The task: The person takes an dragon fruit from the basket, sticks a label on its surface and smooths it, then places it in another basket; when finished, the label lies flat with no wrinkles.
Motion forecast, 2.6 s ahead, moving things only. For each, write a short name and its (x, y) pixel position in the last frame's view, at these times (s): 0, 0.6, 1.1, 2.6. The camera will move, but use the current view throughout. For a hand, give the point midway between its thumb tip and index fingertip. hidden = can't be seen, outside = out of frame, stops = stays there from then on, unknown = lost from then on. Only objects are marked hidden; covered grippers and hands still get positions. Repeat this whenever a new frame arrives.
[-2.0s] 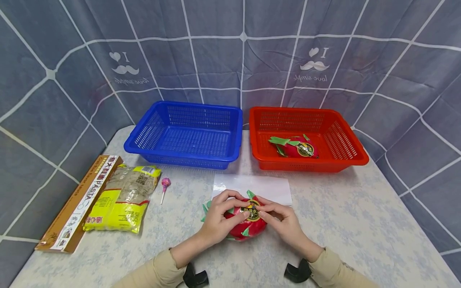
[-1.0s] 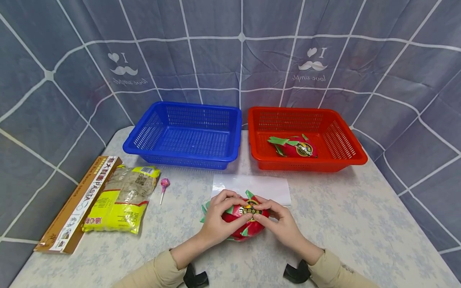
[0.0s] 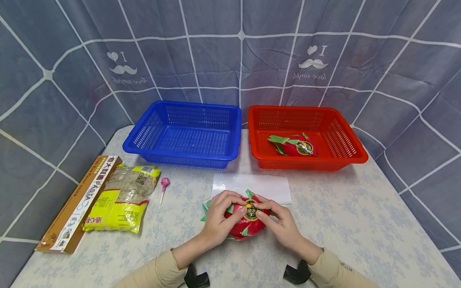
red dragon fruit with round label: (242, 218) (242, 218) (241, 217) (327, 145)
left hand: (243, 208) (238, 206) (242, 206) (250, 166)
right hand: (255, 212) (256, 210) (253, 208) (355, 140)

